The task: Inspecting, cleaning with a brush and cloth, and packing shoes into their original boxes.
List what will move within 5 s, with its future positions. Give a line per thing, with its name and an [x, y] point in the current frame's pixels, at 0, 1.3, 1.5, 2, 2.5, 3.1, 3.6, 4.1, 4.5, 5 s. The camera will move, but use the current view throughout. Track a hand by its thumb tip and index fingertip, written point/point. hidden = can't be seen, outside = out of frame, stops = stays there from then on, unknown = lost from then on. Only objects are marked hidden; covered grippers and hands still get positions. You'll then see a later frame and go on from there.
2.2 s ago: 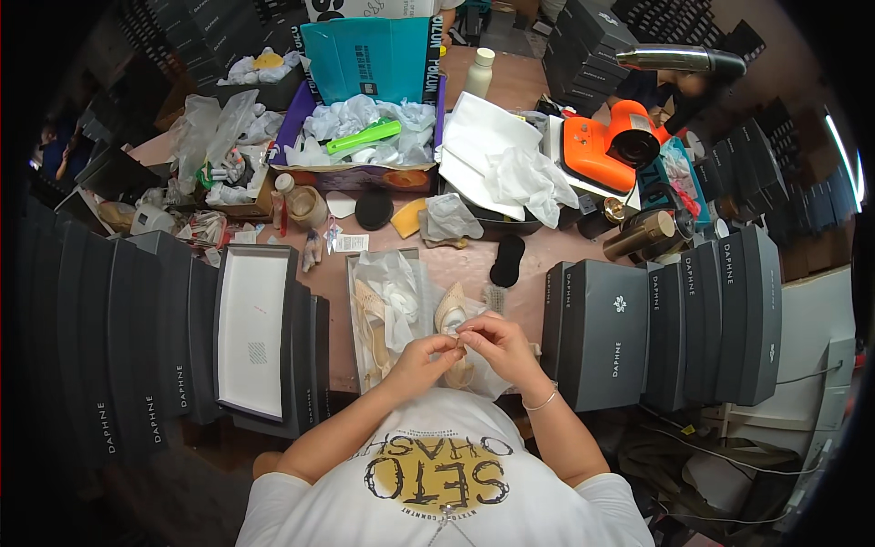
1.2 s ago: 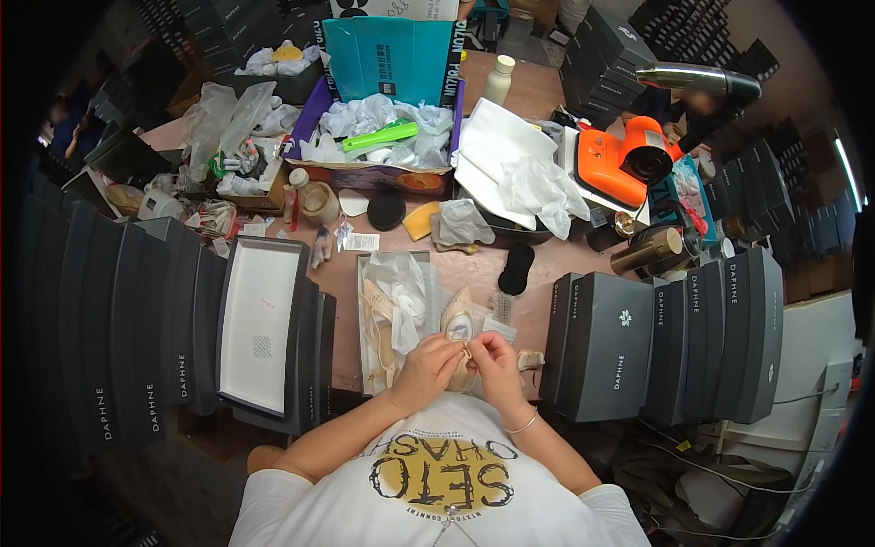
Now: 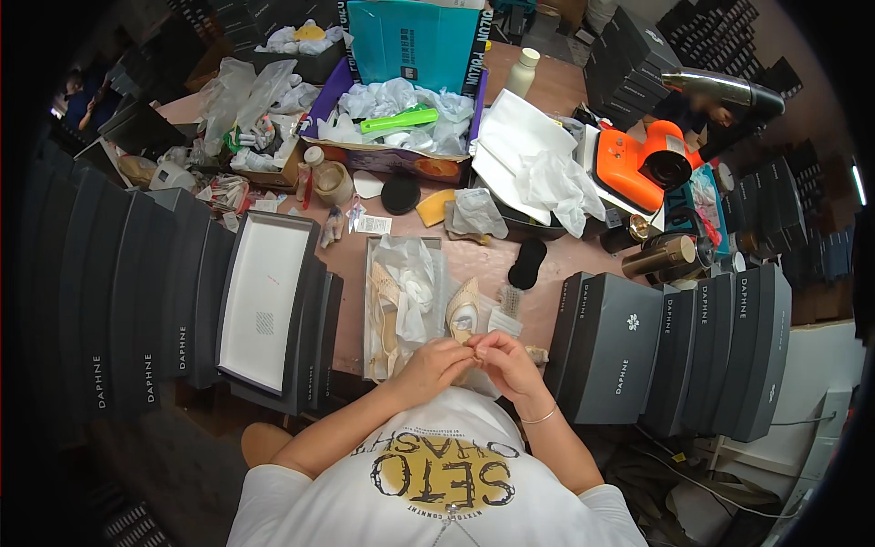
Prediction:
beige woven slingback shoe: [384, 312] [358, 398] [361, 412] [376, 417] [377, 422] [385, 381] [415, 345] [435, 320] [433, 324] [405, 324]
left hand: [467, 363]/[473, 352] [335, 352]/[378, 350] [344, 364]/[373, 364] [348, 395]/[368, 374] [347, 402]/[364, 379] [377, 405]/[388, 381] [410, 369]/[410, 345] [430, 353]/[425, 326] [430, 355]/[425, 329] [401, 343]/[388, 311]
right hand: [480, 349]/[480, 346] [413, 417]/[382, 404] [420, 436]/[383, 403] [410, 445]/[388, 428] [413, 449]/[386, 431] [400, 418]/[386, 405] [424, 390]/[414, 390] [441, 376]/[429, 374] [436, 375]/[427, 376] [416, 369]/[409, 371]

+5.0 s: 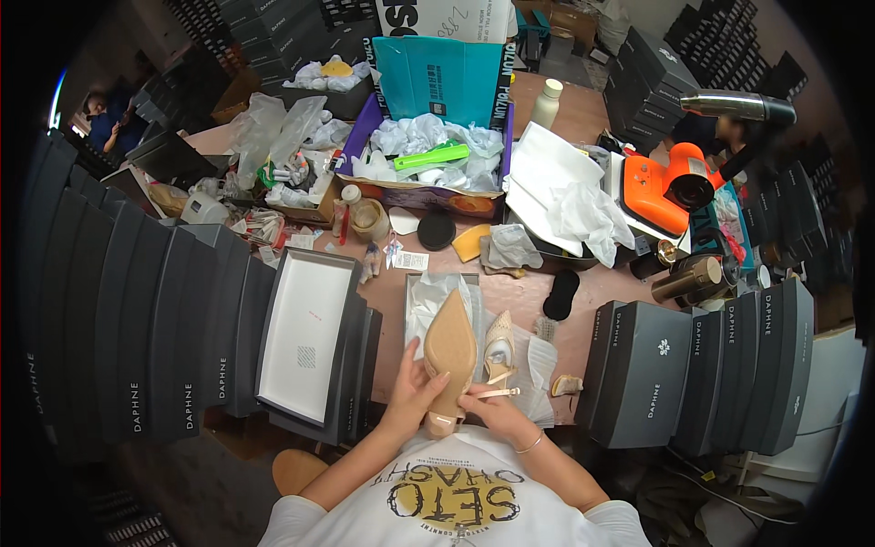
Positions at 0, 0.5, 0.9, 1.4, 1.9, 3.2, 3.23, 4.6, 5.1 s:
beige woven slingback shoe: [448, 358] [433, 378] [446, 361] [565, 352] [509, 461] [489, 464] [491, 462] [373, 379] [581, 401]
white tissue shoe bag: [429, 301] [429, 301] [429, 301] [427, 232] [430, 322] [456, 407] [461, 406] [388, 390] [574, 404]
white tissue shoe bag: hidden hidden hidden [438, 356] [438, 356] [438, 356] [438, 356] [438, 356] [433, 326]
left hand: [445, 376]/[430, 345] [414, 351]/[441, 349] [431, 353]/[433, 336] [406, 257]/[408, 269] [454, 351]/[460, 327] [429, 472]/[463, 460] [430, 470]/[463, 459] [385, 401]/[395, 383] [466, 369]/[458, 346]
right hand: [457, 400]/[451, 402] [459, 382]/[454, 371] [460, 416]/[459, 388] [585, 357]/[554, 354] [543, 476]/[513, 451] [493, 446]/[485, 438] [496, 443]/[489, 433] [403, 454]/[401, 423] [575, 410]/[574, 388]

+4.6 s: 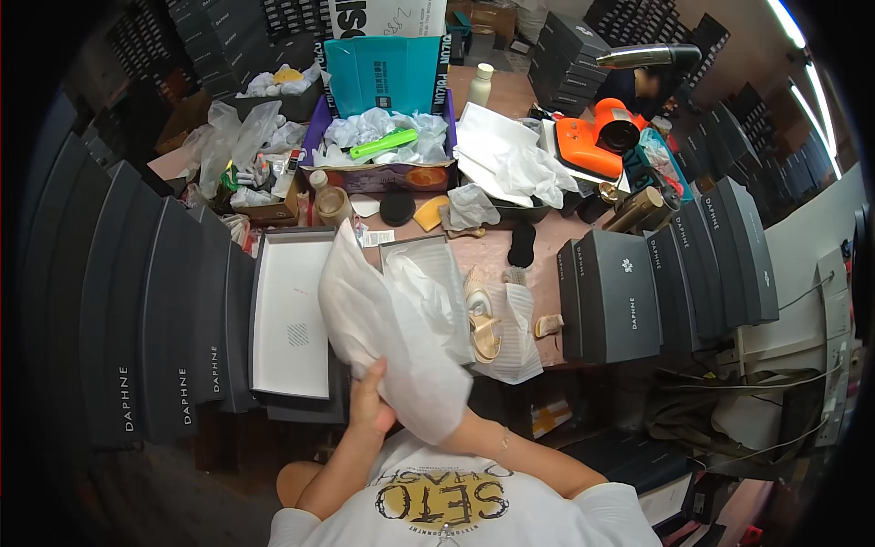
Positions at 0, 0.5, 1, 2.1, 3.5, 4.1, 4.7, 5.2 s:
beige woven slingback shoe: [481, 317] [481, 317] [481, 317] [481, 317] [481, 317] [487, 258] [513, 255] [523, 255]
beige woven slingback shoe: [372, 328] [568, 313] [531, 290] [511, 272] [417, 298] stops
white tissue shoe bag: [387, 342] [565, 315] [529, 287] [511, 265] [407, 309] [419, 306] stops
white tissue shoe bag: [427, 290] [410, 293] [359, 234] [376, 225] [354, 276] [357, 280] [368, 289] [365, 290]
translucent ribbed foam sheet: [513, 335] [513, 335] [513, 335] [444, 307] [478, 318] stops
left hand: [384, 359]/[388, 346] [451, 327]/[437, 308] [399, 292]/[386, 267] [361, 270]/[359, 258] [375, 337]/[366, 311] [372, 344]/[365, 318] [362, 351]/[354, 326] [369, 357]/[362, 332]
right hand: [414, 412]/[405, 378] [564, 332]/[557, 317] [532, 315]/[524, 300] [511, 277]/[505, 274] [407, 330]/[419, 317] [487, 288]/[501, 264] [532, 274]/[531, 266] [472, 270]/[481, 242]

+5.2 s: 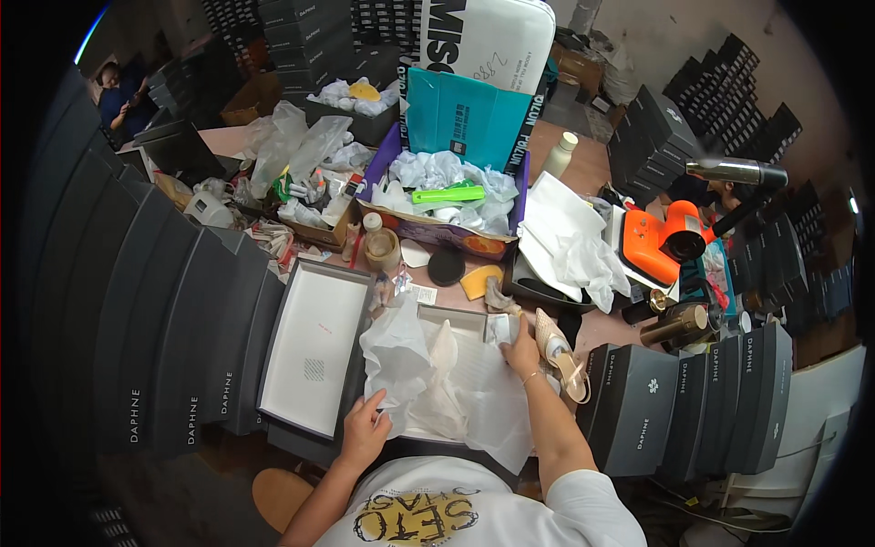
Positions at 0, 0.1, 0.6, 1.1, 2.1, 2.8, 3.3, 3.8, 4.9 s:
beige woven slingback shoe: [559, 354] [559, 354] [559, 354] [559, 354] [559, 354] [559, 354] [559, 354] [559, 354] [527, 381]
white tissue shoe bag: [396, 353] [402, 356] [421, 352] [415, 354] [405, 353] [575, 403] [495, 405] [551, 403] [480, 408]
translucent ribbed foam sheet: [492, 403] [492, 403] [492, 403] [492, 403] [503, 358] [486, 375] [494, 337] [527, 354] [527, 354]
small white paper packet: [500, 328] [508, 324] [530, 259] [525, 283] hidden hidden hidden hidden hidden
left hand: [384, 416]/[383, 392] [385, 417]/[384, 393] [391, 411]/[389, 405] [387, 403]/[381, 382] [380, 401]/[375, 383] [496, 447]/[505, 435] [452, 394]/[451, 371] [490, 431]/[497, 375] [455, 387]/[470, 383]
right hand: [505, 346]/[522, 320] [509, 343]/[519, 319] [534, 280]/[530, 277] [518, 303]/[526, 290] [430, 387]/[435, 381] [583, 400]/[572, 382] [502, 406]/[498, 393] [569, 395]/[569, 387] [541, 444]/[546, 421]

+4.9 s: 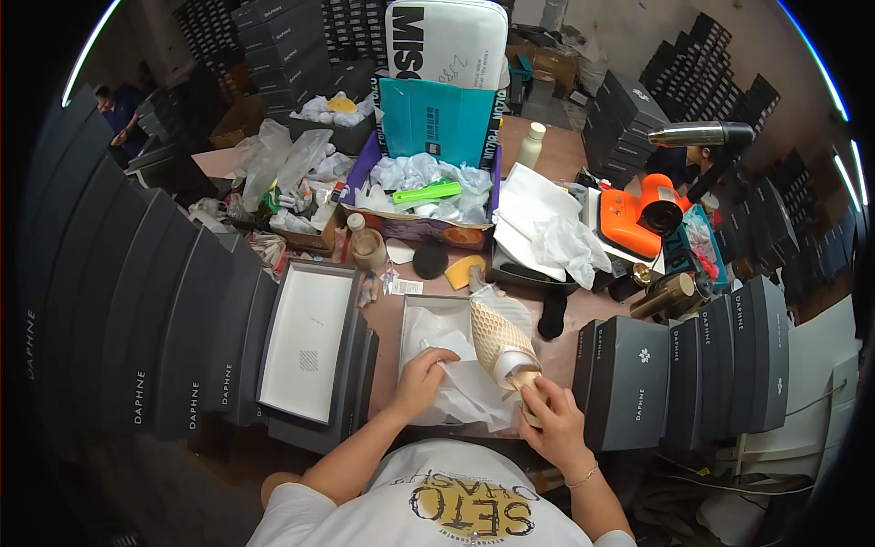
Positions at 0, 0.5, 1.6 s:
beige woven slingback shoe: [505, 353] [461, 372] [492, 401]
white tissue shoe bag: [465, 387] [448, 418] [452, 332]
left hand: [438, 368]/[452, 363] [475, 390]/[448, 352] [446, 356]/[454, 338]
right hand: [527, 415]/[527, 390] [486, 430]/[481, 413] [532, 407]/[498, 402]

